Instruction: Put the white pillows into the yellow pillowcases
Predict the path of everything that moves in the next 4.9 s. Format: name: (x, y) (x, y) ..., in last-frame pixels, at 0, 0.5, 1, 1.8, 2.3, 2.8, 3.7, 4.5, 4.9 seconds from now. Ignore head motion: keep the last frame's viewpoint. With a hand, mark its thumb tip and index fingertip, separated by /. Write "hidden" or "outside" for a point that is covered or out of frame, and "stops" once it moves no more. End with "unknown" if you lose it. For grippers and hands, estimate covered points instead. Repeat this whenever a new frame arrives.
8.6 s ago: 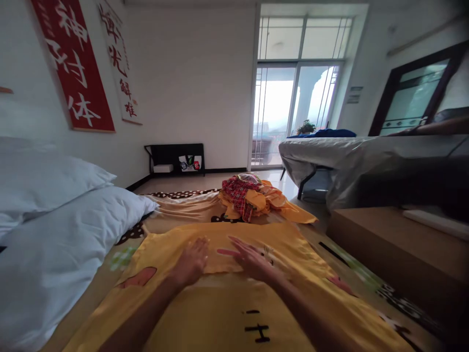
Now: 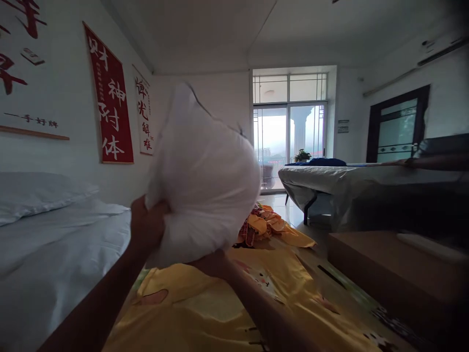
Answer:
yellow pillowcase with rabbit print: (231, 303) (231, 303) (231, 303) (231, 303) (231, 303) (231, 303) (181, 284) (177, 316) (179, 319)
white pillow: (205, 186) (262, 224) (337, 275) (330, 269) (338, 276) (329, 265) (287, 268) (272, 268) (275, 268)

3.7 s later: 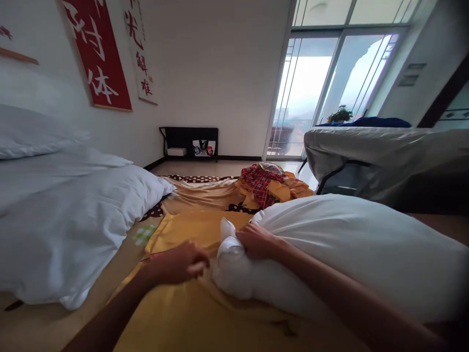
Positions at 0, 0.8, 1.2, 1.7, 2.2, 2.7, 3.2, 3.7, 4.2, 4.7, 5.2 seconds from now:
yellow pillowcase with rabbit print: (198, 298) (190, 301) (192, 305) (188, 299) (191, 293) (189, 308) (187, 308) (185, 320) (187, 322) (200, 338) (195, 336)
white pillow: (341, 256) (325, 258) (326, 256) (322, 261) (319, 265) (320, 268) (323, 271) (324, 268) (322, 276) (348, 280) (354, 278)
left hand: (202, 268)/(208, 276) (207, 256)/(209, 252) (208, 241)/(205, 246) (210, 229)/(206, 236) (214, 230)/(209, 236) (210, 239)/(209, 241) (211, 238)/(208, 240) (215, 231)/(213, 228) (213, 234)/(216, 228) (225, 222)/(224, 222) unknown
right hand: (247, 250)/(241, 245) (249, 242)/(241, 239) (229, 248)/(229, 249) unknown

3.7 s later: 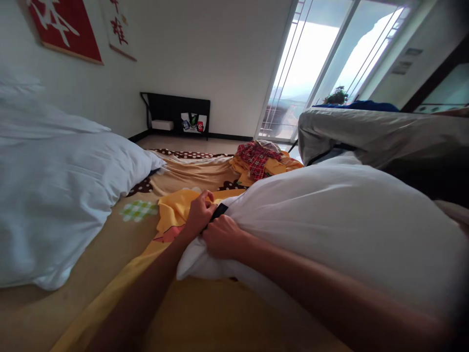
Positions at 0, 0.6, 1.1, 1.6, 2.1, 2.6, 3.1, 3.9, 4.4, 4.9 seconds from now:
yellow pillowcase with rabbit print: (202, 303) (200, 297) (203, 289) (196, 283) (188, 275) (179, 267) (201, 295) (202, 300) (222, 297) (214, 280)
white pillow: (330, 240) (327, 246) (350, 250) (351, 247) (380, 260) (366, 252) (362, 249) (375, 257) (369, 247) (365, 256)
left hand: (214, 205)/(212, 202) (212, 209)/(214, 203) (224, 197)/(223, 197) unknown
right hand: (209, 240)/(211, 241) (227, 237)/(219, 224) (219, 249)/(215, 236) (228, 218)/(222, 206) (263, 233)/(243, 228) (256, 217)/(236, 212) (243, 232)/(235, 227) (296, 277)/(273, 257) (268, 275)/(258, 277) (254, 275)/(248, 278)

